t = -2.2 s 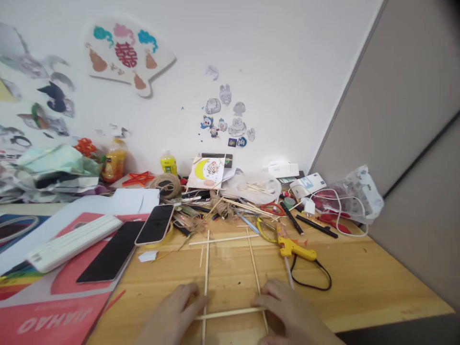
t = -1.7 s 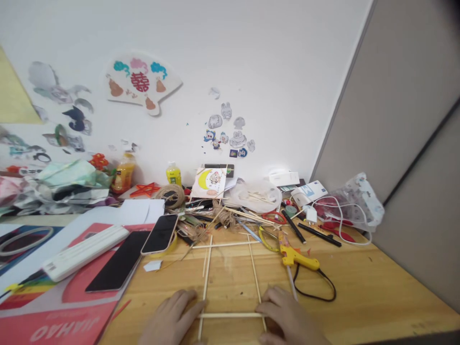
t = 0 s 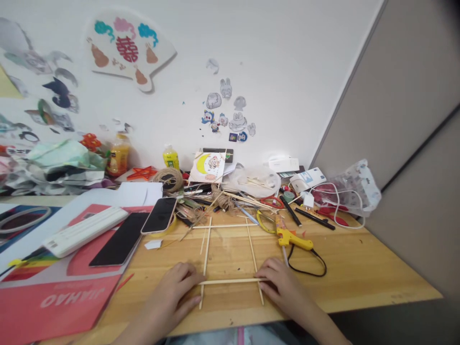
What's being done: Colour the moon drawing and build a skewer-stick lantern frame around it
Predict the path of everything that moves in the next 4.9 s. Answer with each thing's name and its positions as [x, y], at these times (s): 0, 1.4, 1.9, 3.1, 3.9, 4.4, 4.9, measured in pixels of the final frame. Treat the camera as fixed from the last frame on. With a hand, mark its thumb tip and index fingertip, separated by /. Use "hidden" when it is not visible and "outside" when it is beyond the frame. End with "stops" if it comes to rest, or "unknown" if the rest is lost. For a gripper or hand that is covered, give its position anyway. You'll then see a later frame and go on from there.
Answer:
yellow hot glue gun: [289, 238] [289, 238] [289, 238] [289, 238] [287, 236] [285, 234] [318, 258]
left hand: [198, 293]/[207, 280] [201, 302]/[207, 274] [201, 307]/[207, 274] [189, 285]/[195, 284] [223, 275]/[223, 279] [236, 279]/[234, 282] [237, 275]/[235, 281]
right hand: [262, 281]/[255, 281] [257, 305]/[253, 277] [254, 308]/[252, 277] [266, 273]/[263, 280] [297, 244]/[291, 230] [295, 242]/[287, 227] [314, 261]/[296, 253]

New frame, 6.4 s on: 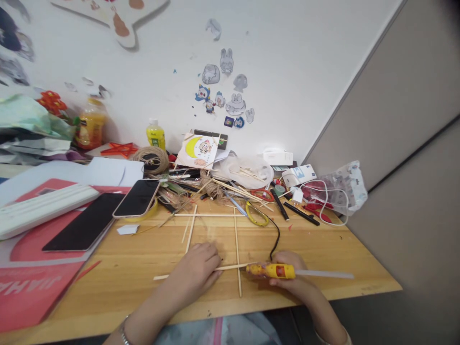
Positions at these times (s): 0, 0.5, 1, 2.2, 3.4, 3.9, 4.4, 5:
yellow hot glue gun: [275, 271] [276, 275] [293, 272] [295, 262] [295, 262] [297, 262] [246, 294] [208, 298]
left hand: [219, 268]/[216, 272] [219, 267]/[216, 272] [219, 267]/[216, 273] [220, 265]/[215, 278] [219, 264]/[215, 278] [214, 270]/[214, 265] [161, 271]/[163, 278] [164, 269]/[161, 279]
right hand: [267, 285]/[273, 276] [270, 288]/[275, 278] [286, 280]/[288, 273] [286, 264]/[290, 261] [286, 267]/[289, 260] [288, 267]/[291, 259] [235, 314]/[239, 281] [218, 283]/[219, 290]

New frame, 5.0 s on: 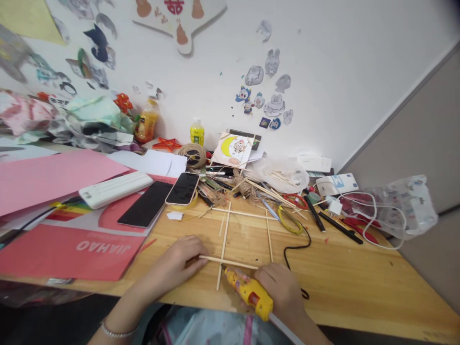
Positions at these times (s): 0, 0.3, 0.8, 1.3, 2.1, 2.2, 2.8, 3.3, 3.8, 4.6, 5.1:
yellow hot glue gun: [251, 292] [251, 291] [251, 292] [253, 294] [296, 298] [311, 297] [345, 258] [332, 254] [338, 256] stops
left hand: [207, 256]/[203, 263] [207, 256]/[203, 264] [206, 256]/[204, 264] [207, 256]/[204, 265] [207, 258]/[204, 266] [206, 258]/[204, 267] [206, 257]/[202, 268] [206, 258]/[201, 266] [209, 268]/[212, 249] [219, 290]/[229, 251] [218, 289]/[228, 250]
right hand: [256, 279]/[256, 287] [254, 278]/[256, 287] [255, 279]/[259, 290] [256, 279]/[259, 291] [279, 305]/[278, 284] [291, 294]/[287, 278] [340, 258]/[347, 254] [340, 261]/[339, 249] [276, 285]/[273, 260] [272, 297]/[266, 260] [270, 298]/[266, 259]

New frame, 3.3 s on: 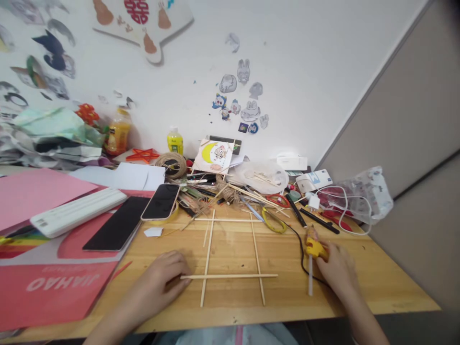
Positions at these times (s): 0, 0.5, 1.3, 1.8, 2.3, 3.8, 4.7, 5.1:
left hand: [190, 274]/[185, 284] [194, 284]/[197, 263] [205, 306]/[215, 262] [205, 306]/[214, 262] [205, 303]/[214, 261] [210, 305]/[222, 254] [210, 303]/[221, 252] unknown
right hand: [322, 254]/[322, 242] [263, 289]/[260, 265] [260, 302]/[254, 265] [259, 304]/[253, 264] [258, 306]/[253, 265] [256, 303]/[246, 272] [256, 300]/[246, 275] [257, 298]/[246, 276]

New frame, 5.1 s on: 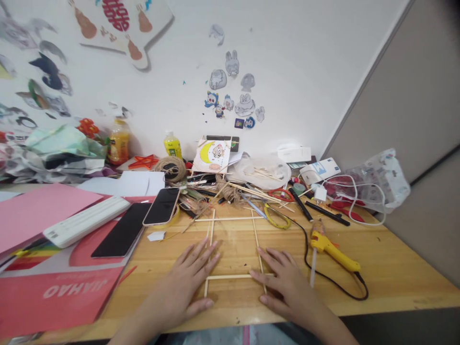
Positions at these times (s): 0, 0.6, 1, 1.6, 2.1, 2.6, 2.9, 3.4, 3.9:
right hand: [262, 297]/[250, 275] [260, 297]/[254, 259] [261, 297]/[254, 261] [259, 313]/[253, 267] [264, 221]/[259, 220] [261, 219]/[257, 220] [260, 219]/[257, 220] [259, 217]/[256, 220] [264, 207]/[259, 204]

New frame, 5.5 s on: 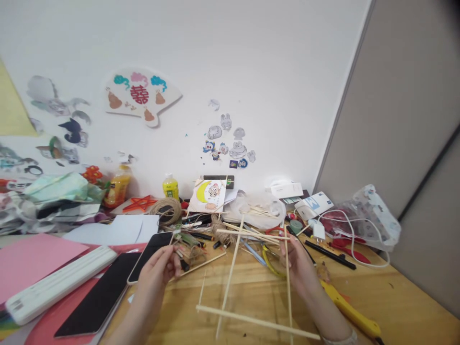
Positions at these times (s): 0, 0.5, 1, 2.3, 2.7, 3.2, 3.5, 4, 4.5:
wooden skewer-stick frame: [259, 279] [253, 278] [252, 272] [239, 260] [240, 258] stops
left hand: [176, 246]/[177, 249] [223, 283]/[228, 269] [217, 293]/[225, 283] [216, 285]/[219, 281] [216, 283]/[219, 278] [219, 286]/[220, 285] [217, 286]/[215, 290] stops
right hand: [288, 236]/[284, 239] [283, 240]/[278, 238] [288, 239]/[279, 235] [266, 288]/[253, 254] [272, 286]/[261, 280] [271, 284]/[264, 285] stops

